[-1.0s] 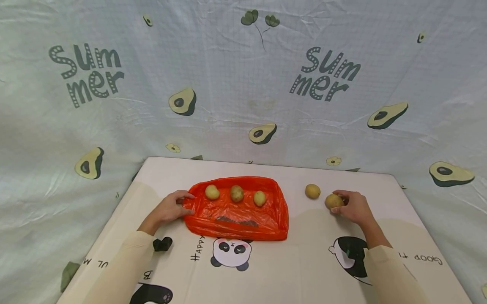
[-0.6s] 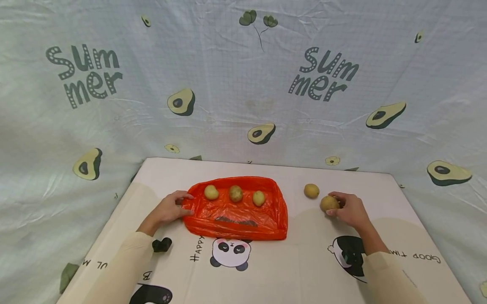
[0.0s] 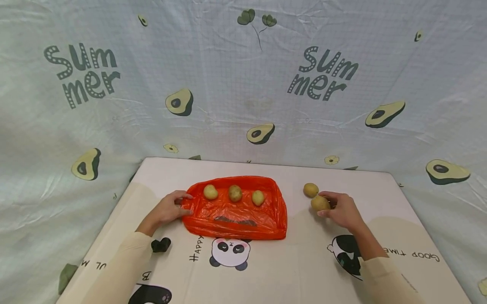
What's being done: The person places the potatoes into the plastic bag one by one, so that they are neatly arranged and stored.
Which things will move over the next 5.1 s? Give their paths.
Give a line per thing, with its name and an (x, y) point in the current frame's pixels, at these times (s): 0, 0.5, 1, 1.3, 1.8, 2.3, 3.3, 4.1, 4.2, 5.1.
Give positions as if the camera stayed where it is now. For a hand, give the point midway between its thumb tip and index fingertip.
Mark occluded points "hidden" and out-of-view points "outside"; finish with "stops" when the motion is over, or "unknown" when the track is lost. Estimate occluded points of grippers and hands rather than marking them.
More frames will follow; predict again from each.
yellow potato: (320, 204) (307, 206) (296, 206) (293, 206) (286, 206) (280, 206) (261, 207) (250, 207) (249, 207) (237, 210)
right hand: (315, 204) (303, 206) (291, 206) (288, 207) (281, 207) (274, 206) (255, 206) (245, 207) (243, 207) (231, 210)

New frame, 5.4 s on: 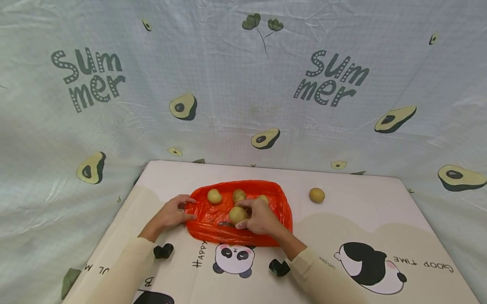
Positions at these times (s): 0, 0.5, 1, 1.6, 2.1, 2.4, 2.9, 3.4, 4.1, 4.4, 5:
yellow potato: (238, 215) (236, 215) (232, 215) (230, 215) (228, 215) stops
right hand: (232, 215) (229, 215) (226, 215) (223, 214) stops

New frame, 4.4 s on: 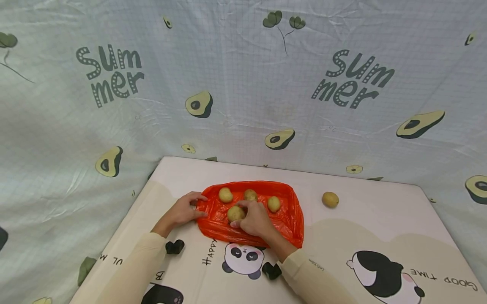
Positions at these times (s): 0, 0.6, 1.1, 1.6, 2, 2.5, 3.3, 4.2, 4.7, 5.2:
right hand: (230, 213) (231, 213) (234, 213) (246, 209) (255, 206) (267, 204) (282, 201) (302, 197) (313, 195) (322, 192)

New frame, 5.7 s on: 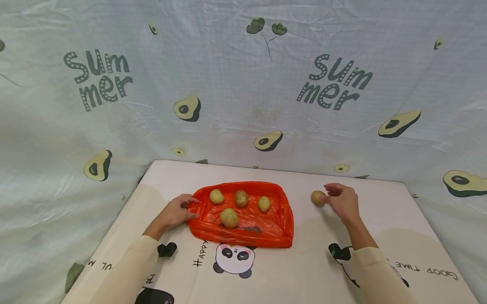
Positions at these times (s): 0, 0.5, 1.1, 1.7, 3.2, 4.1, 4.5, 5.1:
yellow potato: (318, 198) (317, 199) (317, 199) (318, 199) (310, 202) (301, 203) (298, 204) (295, 204)
right hand: (319, 192) (314, 195) (313, 196) (313, 196) (306, 199) (297, 202) (293, 203) (289, 204)

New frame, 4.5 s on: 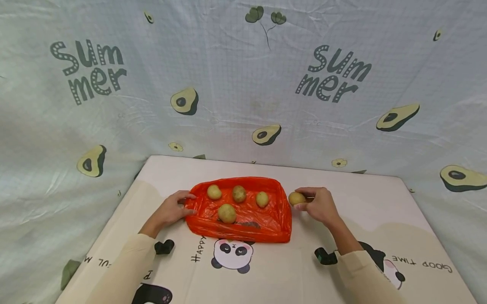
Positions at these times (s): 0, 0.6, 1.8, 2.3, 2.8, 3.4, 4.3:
yellow potato: (297, 199) (294, 199) (282, 203) (276, 205) (271, 206) (266, 208) (259, 210)
right hand: (292, 198) (288, 199) (277, 203) (270, 205) (266, 205) (261, 207) (252, 211)

